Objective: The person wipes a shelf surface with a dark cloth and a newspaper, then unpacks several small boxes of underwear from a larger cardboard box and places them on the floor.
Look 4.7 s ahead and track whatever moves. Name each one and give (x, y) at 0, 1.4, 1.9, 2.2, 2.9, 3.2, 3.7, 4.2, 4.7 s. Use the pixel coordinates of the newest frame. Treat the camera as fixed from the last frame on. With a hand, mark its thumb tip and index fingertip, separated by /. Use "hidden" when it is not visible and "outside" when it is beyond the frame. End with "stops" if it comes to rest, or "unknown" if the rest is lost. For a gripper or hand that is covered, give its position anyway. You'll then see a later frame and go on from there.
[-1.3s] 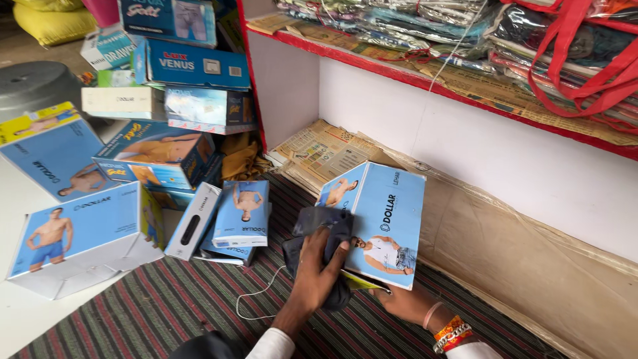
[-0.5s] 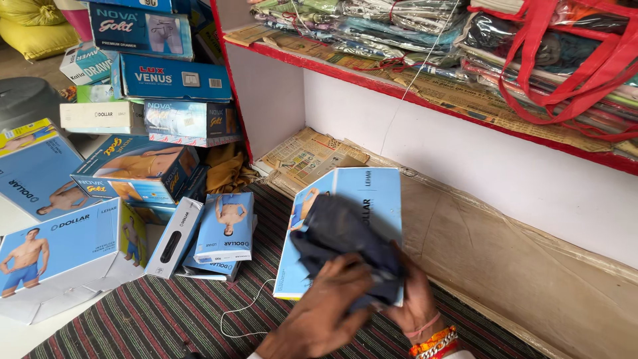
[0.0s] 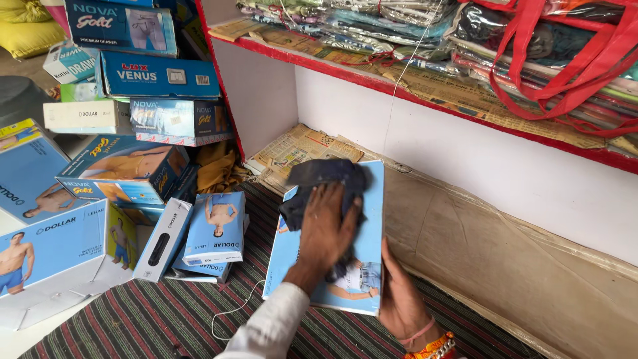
large blue Dollar cardboard box: (334, 239) (382, 242) (365, 221) (361, 223) (335, 221) (348, 267) (389, 265) (344, 269) (351, 275)
dark cloth: (327, 199) (298, 243) (278, 219) (261, 212) (243, 242) (244, 249) (325, 278) (375, 275) (384, 260)
left hand: (359, 207)/(347, 186) (310, 239)/(303, 231) (259, 189)/(265, 188) (242, 184)/(247, 177) (232, 206)/(234, 205) (242, 197)/(246, 198) (359, 295)/(355, 266) (415, 331)/(417, 298) (403, 304)/(386, 264)
right hand: (388, 245)/(360, 237) (434, 245)/(430, 234) (427, 251)/(423, 239) (425, 265)/(423, 263) (431, 262)/(428, 255) (414, 267)/(386, 257) (449, 262)/(451, 231) (441, 248)/(404, 247) (427, 255)/(406, 242)

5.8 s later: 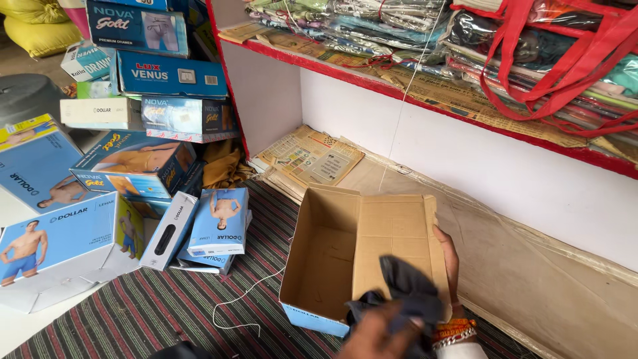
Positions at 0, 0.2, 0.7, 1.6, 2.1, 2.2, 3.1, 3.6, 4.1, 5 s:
large blue Dollar cardboard box: (359, 259) (373, 256) (353, 262) (320, 233) (319, 225) (315, 222) (312, 237) (310, 247) (306, 250) (316, 181)
dark cloth: (399, 304) (334, 277) (271, 267) (314, 278) (322, 275) (325, 278) (335, 289) (264, 255) (325, 296) (227, 174)
left hand: (417, 313)/(403, 291) (316, 244)/(335, 247) (248, 239)/(259, 227) (329, 274)/(313, 247) (340, 270)/(340, 258) (332, 263)/(333, 255) (331, 291)/(334, 281) (282, 274)/(276, 261) (347, 296)/(348, 292) (233, 196)/(233, 158)
right hand: (439, 228)/(406, 221) (438, 230)/(406, 221) (436, 233)/(409, 225) (334, 297)/(392, 269) (354, 262)/(361, 275) (349, 255)/(362, 264) (347, 260)/(355, 270) (354, 265)/(358, 263) (353, 268)/(355, 263) (387, 164)/(402, 172)

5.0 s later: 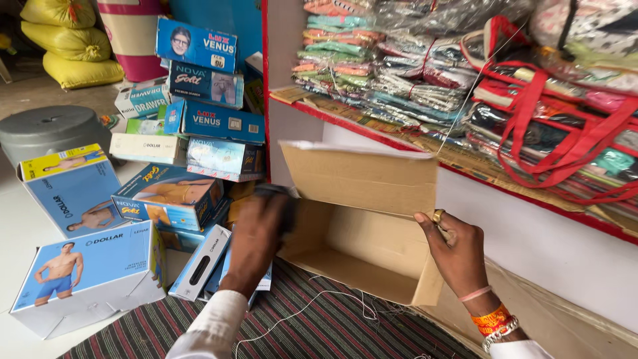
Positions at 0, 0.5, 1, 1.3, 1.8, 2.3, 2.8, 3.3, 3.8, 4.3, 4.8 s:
large blue Dollar cardboard box: (359, 224) (362, 197) (322, 176) (309, 156) (334, 204) (353, 263) (363, 265) (362, 254) stops
dark cloth: (276, 211) (323, 229) (261, 260) (268, 252) (279, 240) (258, 246) (250, 297) (235, 317) (227, 312) (204, 318) (264, 251)
small blue Dollar underwear box: (239, 269) (239, 269) (239, 269) (239, 269) (239, 269) (239, 269) (239, 269) (239, 269) (251, 253) (262, 260) (310, 282)
left hand: (277, 231)/(284, 198) (312, 225)/(306, 196) (297, 212)/(307, 206) (290, 207)/(303, 207) (276, 202)/(295, 210) (236, 214)/(256, 217) (223, 276)/(240, 273) (209, 303)/(229, 294) (198, 303)/(216, 292) (178, 304)/(193, 297) (270, 248)/(255, 218)
right hand: (418, 215)/(429, 224) (375, 203)/(361, 190) (249, 228)/(251, 227) (237, 221)/(243, 223) (286, 195)/(276, 190) (399, 246)/(412, 256) (410, 263)/(410, 269) (398, 294)/(414, 294) (264, 271)/(265, 281) (268, 275)/(280, 271) (330, 268)/(326, 259)

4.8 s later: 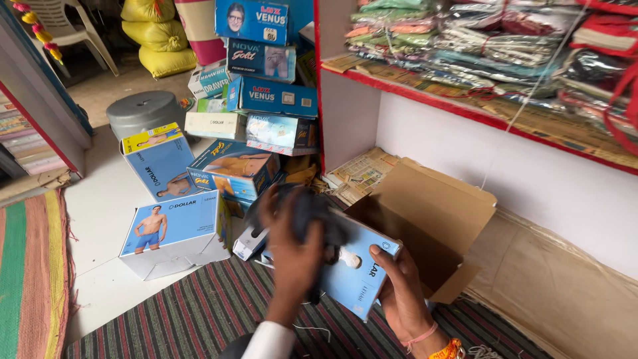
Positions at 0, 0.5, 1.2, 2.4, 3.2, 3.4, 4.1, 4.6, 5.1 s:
dark cloth: (307, 229) (345, 209) (302, 226) (339, 226) (331, 226) (349, 236) (359, 222) (454, 263) (459, 277)
small blue Dollar underwear box: (354, 264) (418, 262) (423, 258) (427, 196) (422, 196) (446, 205) (505, 244) (524, 245) (534, 243)
left hand: (313, 227)/(298, 196) (352, 215)/(332, 190) (285, 199)/(302, 197) (330, 201)/(326, 192) (325, 204)/(318, 196) (342, 213)/(336, 205) (339, 191)/(337, 191) (458, 263)/(442, 223) (464, 272)/(464, 247)
right hand: (377, 251)/(373, 241) (411, 258)/(401, 246) (448, 245)/(427, 234) (469, 240)/(444, 233) (469, 242)/(442, 225) (470, 238)/(440, 216) (486, 232)/(450, 231) (491, 239)/(452, 231) (510, 238)/(473, 227)

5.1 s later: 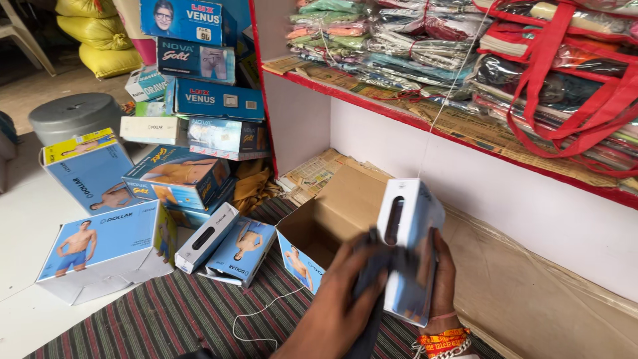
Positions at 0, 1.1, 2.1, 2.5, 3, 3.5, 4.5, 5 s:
dark cloth: (381, 277) (329, 225) (348, 263) (386, 273) (304, 215) (284, 222) (284, 314) (284, 314)
small blue Dollar underwear box: (409, 247) (383, 241) (417, 230) (410, 224) (370, 212) (346, 228) (361, 233) (349, 238)
left hand: (384, 273)/(386, 247) (331, 197)/(326, 184) (331, 226)/(339, 220) (399, 259)/(355, 233) (312, 196)/(287, 180) (285, 210)/(261, 210) (275, 259)/(274, 255) (351, 289)/(338, 225)
right hand: (437, 233)/(406, 225) (382, 262)/(404, 228) (457, 231)/(429, 212) (438, 229)/(413, 218) (421, 228)/(402, 205) (372, 243)/(367, 225) (381, 237)/(386, 224) (365, 233)/(370, 224)

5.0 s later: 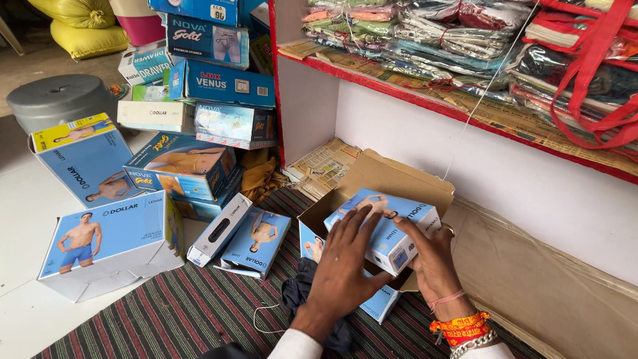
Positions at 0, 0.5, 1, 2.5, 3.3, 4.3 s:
small blue Dollar underwear box: (384, 227) (353, 205) (330, 215) stops
left hand: (388, 278)/(376, 215) (355, 232)/(333, 202) (333, 236)/(314, 201) (315, 236)/(313, 204) stops
right hand: (399, 223)/(401, 214) (379, 253)/(396, 223) (375, 268)/(379, 248) (376, 266)/(375, 253) stops

